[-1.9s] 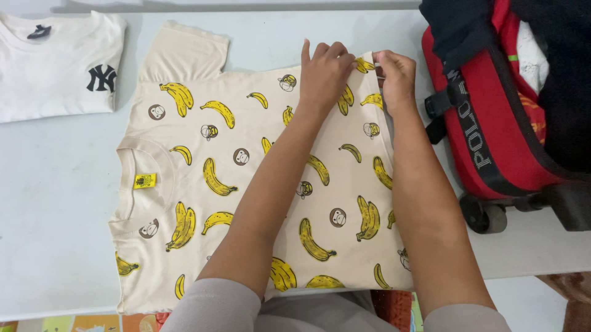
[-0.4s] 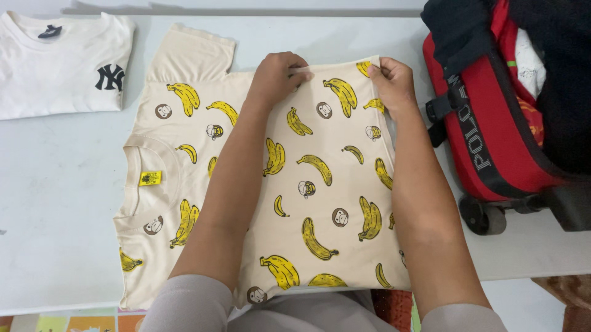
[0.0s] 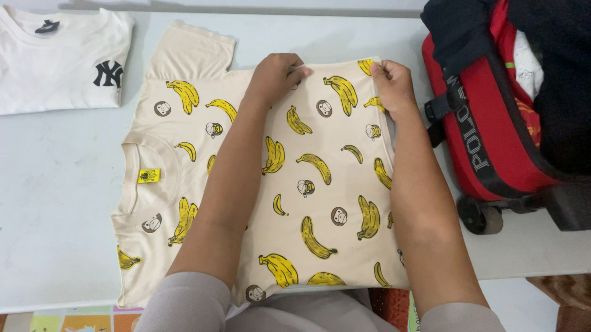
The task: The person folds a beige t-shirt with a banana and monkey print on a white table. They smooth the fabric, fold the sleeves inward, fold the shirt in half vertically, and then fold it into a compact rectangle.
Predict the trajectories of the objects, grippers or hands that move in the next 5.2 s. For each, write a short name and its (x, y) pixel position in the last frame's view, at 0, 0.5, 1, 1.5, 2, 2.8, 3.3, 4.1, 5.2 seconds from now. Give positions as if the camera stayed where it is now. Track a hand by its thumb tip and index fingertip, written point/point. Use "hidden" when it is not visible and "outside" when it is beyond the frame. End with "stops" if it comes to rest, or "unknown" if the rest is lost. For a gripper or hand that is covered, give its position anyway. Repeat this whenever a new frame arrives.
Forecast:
left hand: (310, 71)/(301, 70) (308, 82)/(306, 56) (308, 74)/(303, 71) (306, 68)/(298, 71) (303, 65)/(292, 69) (303, 82)/(289, 79) (299, 83)/(285, 83) (245, 117)/(239, 86) (242, 110)/(230, 80)
right hand: (372, 66)/(367, 75) (359, 77)/(366, 61) (364, 72)/(362, 64) (370, 65)/(368, 72) (370, 60)/(376, 62) (366, 64)/(377, 57) (366, 77)/(373, 54) (362, 78)/(366, 70) (339, 95)/(347, 71)

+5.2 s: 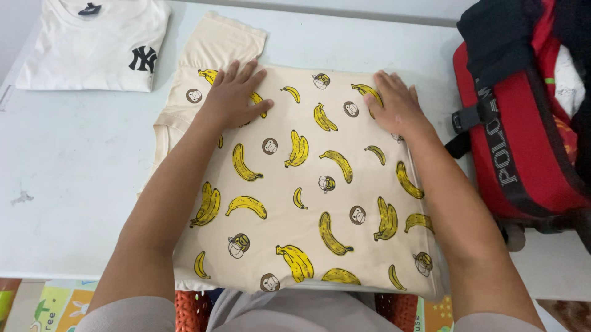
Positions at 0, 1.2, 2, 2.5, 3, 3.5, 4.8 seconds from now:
beige banana and monkey print t-shirt: (286, 170) (291, 175) (290, 177) (289, 173) (289, 168) (289, 165) (294, 159)
left hand: (271, 99)/(262, 68) (369, 71)/(359, 68) (360, 78)/(348, 74) (336, 70)/(324, 64) (273, 70)/(260, 54) (278, 73)/(253, 42) (263, 94)/(245, 60)
right hand: (368, 95)/(379, 71) (408, 76)/(414, 60) (411, 78)/(413, 73) (415, 68)/(421, 59) (401, 77)/(416, 56) (397, 83)/(415, 48) (369, 92)/(381, 61)

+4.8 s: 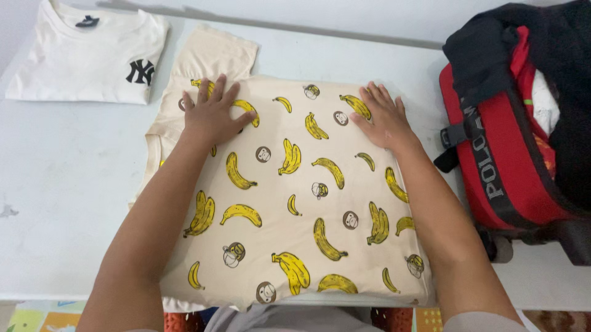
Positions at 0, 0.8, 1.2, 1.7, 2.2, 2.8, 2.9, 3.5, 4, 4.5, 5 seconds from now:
left hand: (252, 114)/(235, 81) (363, 87)/(358, 87) (362, 91)/(358, 85) (367, 91)/(359, 89) (370, 84)/(362, 84) (359, 91)/(357, 87) (358, 89)/(355, 85) (294, 110)/(298, 98) (247, 119)/(231, 89) (223, 108)/(214, 83) (197, 101)/(169, 70)
right hand: (353, 113)/(363, 85) (385, 88)/(393, 79) (380, 90)/(388, 72) (377, 95)/(381, 76) (379, 98)/(383, 72) (387, 88)/(396, 68) (387, 88)/(397, 67) (347, 112)/(352, 89) (331, 118)/(345, 89) (231, 139)/(235, 102) (340, 112)/(353, 84)

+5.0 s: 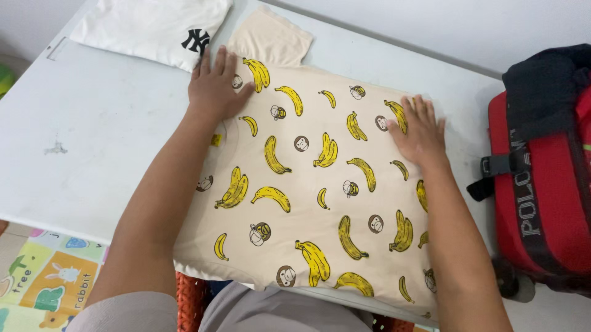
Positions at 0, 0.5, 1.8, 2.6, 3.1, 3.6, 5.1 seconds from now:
beige banana and monkey print t-shirt: (315, 169) (315, 172) (312, 180) (311, 181) (313, 176) (316, 181) (306, 180)
left hand: (253, 85)/(233, 51) (310, 117)/(302, 84) (262, 115)/(237, 72) (263, 117)/(242, 75) (263, 117)/(241, 76) (264, 117)/(241, 75) (259, 75)/(245, 45)
right hand: (388, 122)/(406, 97) (335, 123)/(347, 95) (239, 76)/(234, 49) (230, 44)/(224, 12) (226, 76)/(211, 50) (230, 44)/(231, 16) (271, 92)/(279, 59)

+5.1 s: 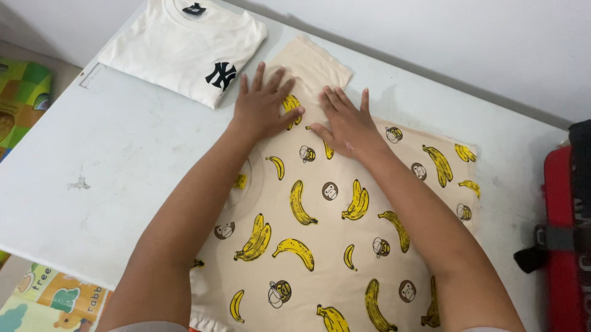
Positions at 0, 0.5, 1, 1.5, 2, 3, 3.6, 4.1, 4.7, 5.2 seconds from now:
left hand: (303, 108)/(291, 76) (306, 119)/(300, 84) (289, 104)/(273, 73) (290, 108)/(272, 75) (291, 112)/(275, 75) (323, 135)/(310, 94) (325, 134)/(309, 90) (317, 133)/(309, 94) (341, 216)/(345, 167) (298, 196)/(298, 154)
right hand: (313, 127)/(325, 92) (300, 122)/(304, 91) (329, 111)/(329, 100) (323, 108)/(327, 101) (281, 86)/(275, 62) (311, 72)/(307, 46) (329, 144)/(334, 110) (424, 165)/(445, 131) (355, 202)/(380, 165) (404, 210)/(431, 175)

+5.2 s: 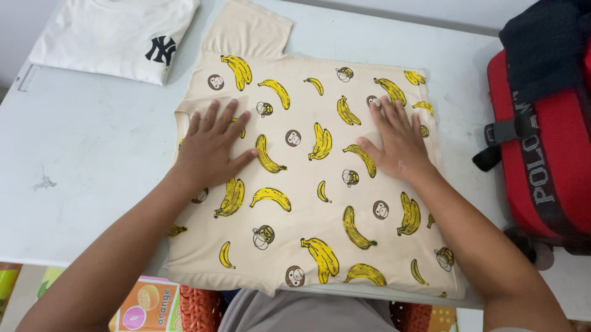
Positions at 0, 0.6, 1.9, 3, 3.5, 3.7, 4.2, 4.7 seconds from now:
beige banana and monkey print t-shirt: (312, 162) (313, 157) (307, 134) (309, 126) (308, 131) (306, 127) (307, 129) (311, 129)
left hand: (255, 151)/(246, 111) (278, 106)/(257, 67) (271, 33)/(258, 7) (272, 127)/(261, 91) (298, 110)/(279, 73) (309, 100)/(294, 68) (270, 92)/(252, 59) (296, 104)/(283, 71)
right hand: (359, 141)/(376, 102) (370, 109)/(391, 76) (360, 68)/(376, 38) (351, 107)/(368, 72) (348, 88)/(372, 57) (330, 76)/(342, 45) (381, 82)/(392, 56) (334, 111)/(351, 76)

